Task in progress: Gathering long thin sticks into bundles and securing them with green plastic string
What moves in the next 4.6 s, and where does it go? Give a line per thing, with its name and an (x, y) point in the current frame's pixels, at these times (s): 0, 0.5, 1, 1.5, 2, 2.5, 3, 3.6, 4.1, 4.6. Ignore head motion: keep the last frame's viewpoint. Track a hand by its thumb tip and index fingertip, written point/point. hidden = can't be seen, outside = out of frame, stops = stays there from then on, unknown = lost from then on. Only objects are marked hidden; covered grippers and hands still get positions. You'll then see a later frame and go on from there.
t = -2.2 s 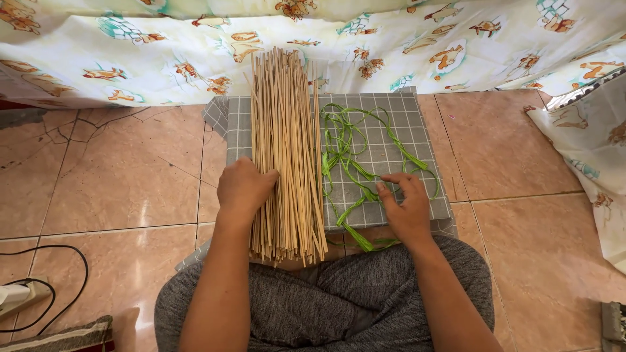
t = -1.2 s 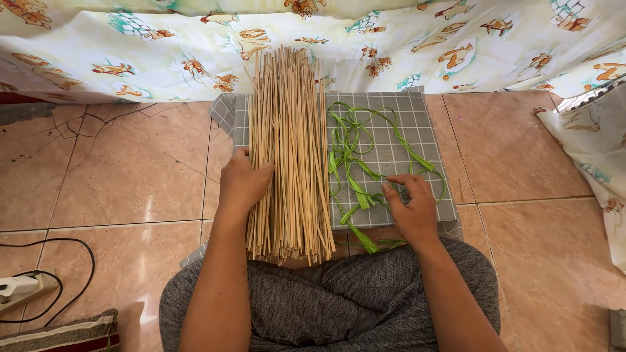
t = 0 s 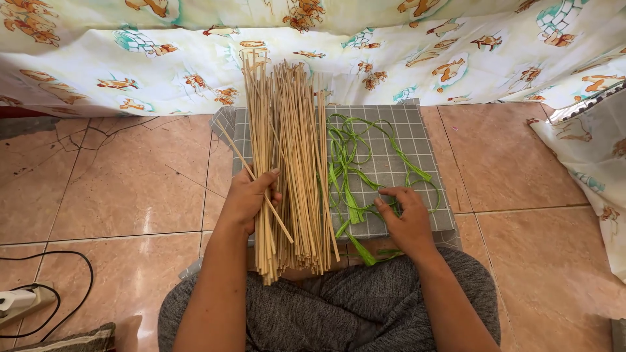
bundle of thin wooden sticks: (261, 171) (252, 167) (248, 146) (250, 150) (228, 126) (249, 111) (486, 116) (457, 112) (462, 91) (498, 101)
left hand: (274, 171)/(269, 173) (268, 169)/(264, 171) (272, 169)/(273, 178) (274, 163)/(272, 165) (258, 140)/(256, 142) (305, 144)/(299, 134) (417, 196)/(397, 208) (396, 203)/(383, 224) (402, 215)/(395, 219) (303, 183)/(283, 177)
right hand: (377, 199)/(379, 193) (376, 200)/(378, 193) (376, 202)/(378, 196) (375, 203)/(377, 196) (376, 203)/(378, 196) (407, 186)/(406, 187) (386, 173)/(406, 120) (376, 173)/(393, 149) (380, 167)/(384, 161) (398, 168)/(389, 165)

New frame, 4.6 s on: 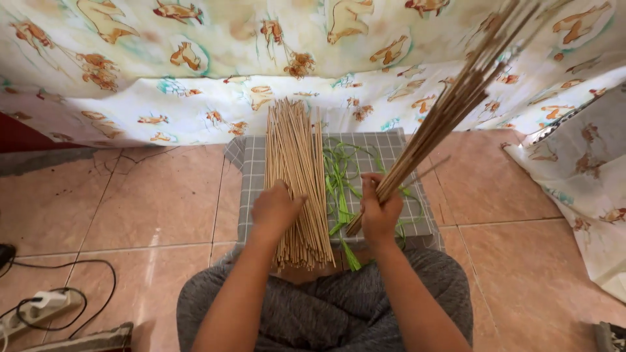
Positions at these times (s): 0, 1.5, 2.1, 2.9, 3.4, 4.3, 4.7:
bundle of thin wooden sticks: (433, 129) (423, 135) (418, 137) (397, 134) (420, 137) (423, 138) (400, 138)
small bunch of thin wooden sticks: (276, 186) (300, 131) (366, 131) hidden hidden hidden hidden
left hand: (300, 196)/(284, 193) (329, 185)/(342, 198) (358, 202)/(364, 198) (358, 215)/(372, 207) (378, 218)/(380, 215) (376, 207)/(363, 226) (371, 207)/(359, 223)
right hand: (369, 180)/(362, 178) (370, 179)/(361, 186) (370, 179)/(354, 183) (362, 169)/(353, 190) (358, 181)/(373, 164) (367, 171)/(371, 162) (356, 177)/(360, 173)

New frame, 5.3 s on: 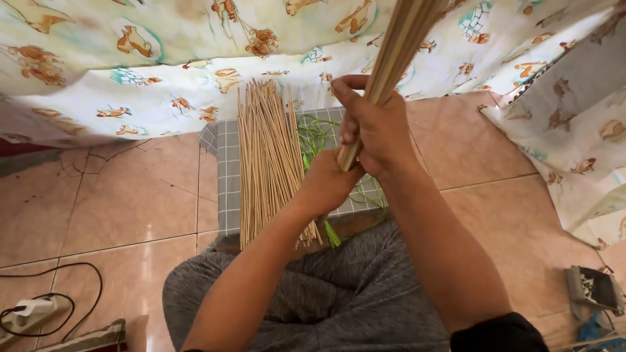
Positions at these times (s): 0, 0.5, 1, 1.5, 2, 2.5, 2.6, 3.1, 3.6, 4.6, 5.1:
bundle of thin wooden sticks: (386, 78) (269, 152) (281, 135) (224, 123) (181, 121) (205, 112) (191, 116) (157, 131) (163, 124) (237, 160) (216, 226)
green plastic string: hidden (337, 191) (319, 176) (373, 193) (395, 209) (332, 192) (354, 190) (357, 198) (341, 196) (383, 194) (369, 191)
left hand: (366, 165)/(358, 179) (300, 209)/(309, 217) (307, 173)/(313, 189) (269, 152)/(279, 156) (235, 148)/(250, 158) (260, 145)/(283, 155) (241, 140)/(269, 147) (272, 164)/(290, 176) (261, 161)/(285, 186) (258, 191)/(156, 184) (325, 235)/(311, 220)
right hand: (339, 85)/(341, 84) (332, 190)/(334, 181) (324, 181)/(318, 177) (419, 207)/(410, 198) (515, 229)/(517, 211) (344, 198)/(339, 181) (367, 185)/(363, 180) (400, 175)/(345, 165) (329, 201)/(328, 199) (337, 193)/(349, 190) (334, 199)/(342, 207)

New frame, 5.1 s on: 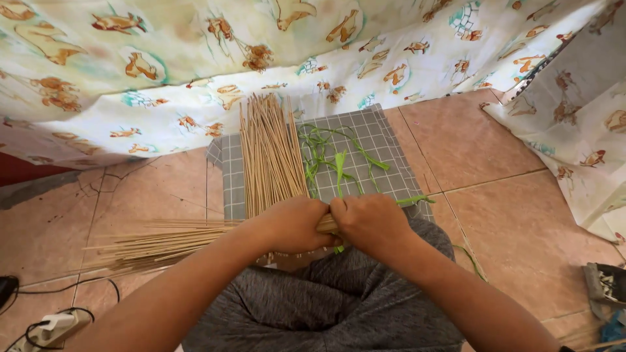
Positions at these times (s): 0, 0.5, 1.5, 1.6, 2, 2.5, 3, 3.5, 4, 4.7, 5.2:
bundle of thin wooden sticks: (230, 238) (222, 231) (240, 225) (239, 218) (258, 244) (195, 214) (197, 221) (184, 223) (176, 224) (195, 241) (185, 239)
green plastic string: (377, 200) (362, 181) (315, 173) (312, 179) (348, 215) (340, 221) (349, 200) (324, 202) (320, 193) (350, 267) (328, 211)
left hand: (334, 244)/(321, 230) (321, 217)/(305, 216) (322, 200)/(310, 207) (313, 196)/(302, 201) (335, 244)/(317, 250) (307, 225)/(302, 227) (321, 210)/(314, 215) (300, 204)/(292, 207) (298, 200)/(283, 207) (321, 278)/(315, 272) (299, 222)/(291, 220)
right hand: (342, 209)/(350, 217) (346, 215)/(355, 181) (334, 199)/(344, 163) (336, 218)/(335, 220) (349, 201)/(357, 215) (384, 207)/(369, 203) (383, 214)/(372, 209) (397, 270)/(386, 262) (354, 279)/(342, 265) (385, 235)/(372, 226) (380, 234)/(369, 233)

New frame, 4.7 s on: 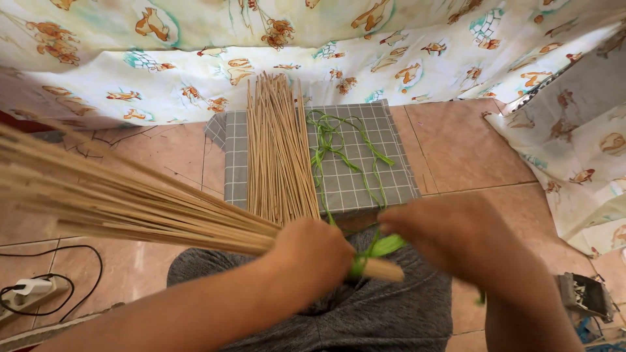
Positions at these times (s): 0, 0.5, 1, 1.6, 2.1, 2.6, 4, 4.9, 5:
bundle of thin wooden sticks: (196, 220) (186, 217) (190, 219) (234, 244) (312, 281) (327, 272) (313, 269) stops
green plastic string: (360, 262) (337, 203) (336, 204) (337, 191) (357, 213) (352, 206) (350, 200) (333, 207) (333, 210)
left hand: (322, 269)/(316, 263) (305, 210)/(297, 208) (320, 223)/(302, 209) (325, 201)/(314, 177) (355, 231)/(342, 185) (346, 205)/(356, 198) (343, 201)/(349, 200) (315, 186)/(323, 198) (313, 187)/(319, 197)
right hand: (399, 233)/(387, 223) (388, 231)/(377, 228) (368, 267)/(368, 253) (355, 231)/(351, 223) (352, 228)/(354, 230) (360, 201)/(360, 211) (351, 183)/(351, 211) (359, 229)/(356, 232) (363, 231)/(362, 237)

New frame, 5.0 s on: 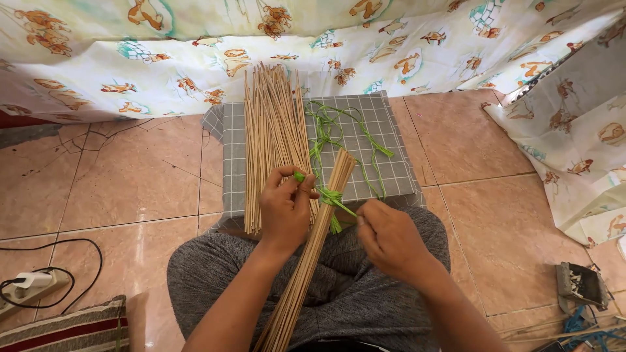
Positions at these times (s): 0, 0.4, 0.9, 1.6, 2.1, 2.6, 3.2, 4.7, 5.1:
bundle of thin wooden sticks: (309, 254) (310, 255) (315, 252) (339, 227) (411, 124) (383, 119) (375, 124) stops
green plastic string: (331, 198) (332, 195) (336, 201) (439, 185) (426, 181) (386, 161) (379, 167) (374, 165) (374, 165)
left hand: (310, 174)/(316, 184) (306, 180)/(316, 191) (314, 185)/(319, 197) (251, 189)/(257, 182) (204, 201)/(206, 198) (186, 200)/(192, 196) (209, 196)/(210, 197) (258, 158)/(247, 154) (256, 155)/(251, 155)
right hand: (361, 217)/(359, 223) (368, 208)/(362, 217) (380, 201)/(361, 190) (435, 189)/(432, 179) (424, 189)/(440, 157) (392, 170)/(402, 149) (376, 169)/(397, 153) (384, 158)/(403, 149) (385, 158)/(403, 150)

